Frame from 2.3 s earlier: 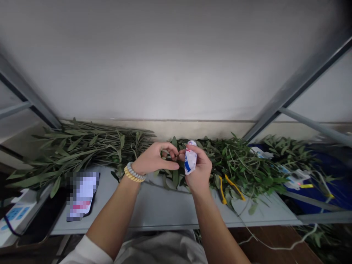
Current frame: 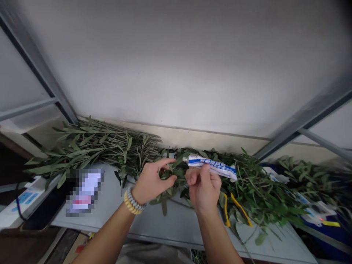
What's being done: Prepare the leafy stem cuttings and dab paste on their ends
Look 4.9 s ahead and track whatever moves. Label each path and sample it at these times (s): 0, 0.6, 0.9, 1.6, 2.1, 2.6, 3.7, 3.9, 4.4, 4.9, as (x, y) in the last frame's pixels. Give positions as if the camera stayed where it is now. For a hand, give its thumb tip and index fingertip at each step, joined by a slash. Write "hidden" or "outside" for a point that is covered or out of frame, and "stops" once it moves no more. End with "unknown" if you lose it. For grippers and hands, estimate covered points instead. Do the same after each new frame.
white and blue paste tube: (212, 166) (201, 166) (198, 166) (188, 167) (179, 164) (176, 166) (172, 148) (169, 147) stops
short leafy sprig: (169, 180) (169, 185) (168, 181) (166, 183) (161, 180) (164, 173) (107, 173) (116, 173) (117, 188) (142, 192)
left hand: (174, 176)/(174, 161) (176, 178)/(179, 165) (177, 177)/(179, 164) (171, 177)/(176, 171) (166, 173)/(171, 167) (168, 171)/(173, 165) (109, 153)/(116, 147) (120, 151)/(126, 151) (116, 167)/(124, 165) (143, 168)/(148, 166)
right hand: (207, 164)/(195, 173) (198, 163)/(191, 175) (196, 162)/(189, 174) (186, 161)/(183, 177) (178, 158)/(176, 173) (177, 161)/(177, 174) (172, 148)/(171, 146) (169, 148)/(169, 147) (169, 157)/(173, 155) (186, 211)/(187, 210)

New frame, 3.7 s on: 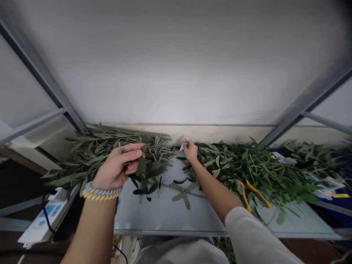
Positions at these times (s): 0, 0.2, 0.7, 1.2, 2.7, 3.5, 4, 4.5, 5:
short leafy sprig: (144, 172) (145, 173) (148, 187) (170, 188) (212, 183) (217, 195) (208, 194) (199, 194) (195, 190)
left hand: (144, 153)/(145, 147) (145, 151)/(149, 151) (144, 167)/(148, 165) (166, 165)/(170, 163) (217, 188)/(212, 174) (221, 201)/(221, 189) (211, 199)/(213, 191) (202, 199)/(205, 193) (198, 198)/(203, 188)
right hand: (184, 144)/(183, 142) (180, 145)/(180, 144) (184, 153)/(188, 150) (211, 201)/(211, 200) (222, 175)/(222, 176) (228, 193)/(225, 194) (215, 192)/(214, 193) (202, 192)/(201, 193) (198, 190)/(195, 193)

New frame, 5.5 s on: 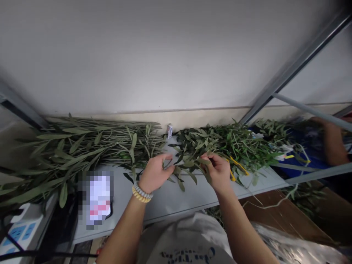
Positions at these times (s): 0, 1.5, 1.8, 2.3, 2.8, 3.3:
short leafy sprig: (190, 161) (205, 172) (192, 167) (185, 159) (176, 158) (164, 166)
left hand: (174, 164)/(174, 156) (187, 173)/(181, 180) (181, 167)/(171, 174) (157, 186)/(153, 183) (163, 201)/(160, 196) (142, 191)/(143, 187)
right hand: (202, 157)/(201, 160) (196, 173)/(187, 170) (177, 197)/(174, 185) (171, 185)/(170, 186) (169, 182)/(166, 179) (162, 190)/(165, 172)

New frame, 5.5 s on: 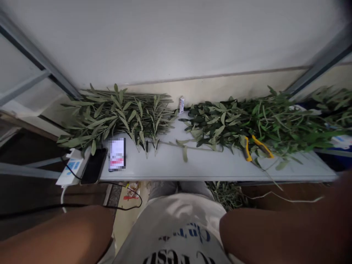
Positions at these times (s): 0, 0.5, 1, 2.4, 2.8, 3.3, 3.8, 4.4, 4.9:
short leafy sprig: (142, 125) (133, 114) (136, 114) hidden (200, 151) (164, 112) (156, 118) stops
short leafy sprig: (156, 128) (156, 128) (156, 128) (138, 127) (141, 119) (144, 119) (139, 117) stops

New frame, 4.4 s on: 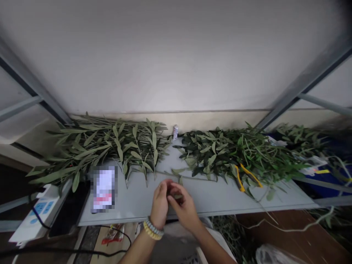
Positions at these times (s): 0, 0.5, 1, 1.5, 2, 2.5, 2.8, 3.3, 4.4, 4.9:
long leafy stem cutting: hidden hidden hidden hidden hidden (49, 87) (27, 64) (189, 179) (191, 207) (228, 213)
long leafy stem cutting: hidden hidden hidden hidden hidden (13, 90) outside (166, 175) (143, 204) (38, 156)
left hand: (164, 181)/(170, 182) (152, 180)/(148, 175) (99, 158)/(97, 154) (99, 143)/(97, 136) (93, 124)/(96, 122) (51, 85)/(49, 83) (14, 27)/(13, 26) (168, 159)/(171, 152) (142, 179)/(140, 192) (78, 137)/(60, 147)
right hand: (169, 198)/(168, 187) (182, 162)/(180, 161) (184, 183)/(185, 176) (128, 179)/(125, 159) (119, 180)/(117, 159) (117, 178)/(117, 159) (115, 174)/(115, 156) (209, 162)/(201, 161) (219, 161)/(219, 183) unknown

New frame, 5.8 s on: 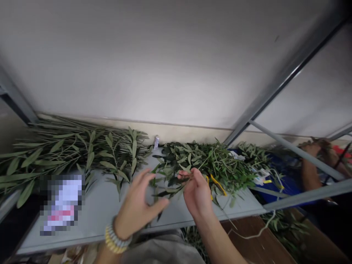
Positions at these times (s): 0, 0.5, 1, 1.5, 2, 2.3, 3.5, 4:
long leafy stem cutting: (173, 185) (178, 180) (178, 163) (169, 167) (168, 177) (166, 178) (126, 182) (125, 183)
left hand: (161, 197)/(155, 176) (156, 177)/(162, 176) (168, 159)/(156, 146) (174, 160)/(170, 155) (174, 167)/(175, 158) (174, 163)/(159, 144) (122, 173)/(120, 170) (131, 176)/(122, 178)
right hand: (196, 168)/(193, 172) (209, 205)/(204, 203) (192, 208)/(196, 209) (179, 213)/(179, 208) (164, 220)/(169, 220) (164, 223)/(167, 223) (140, 232)/(139, 233) (145, 227)/(144, 214)

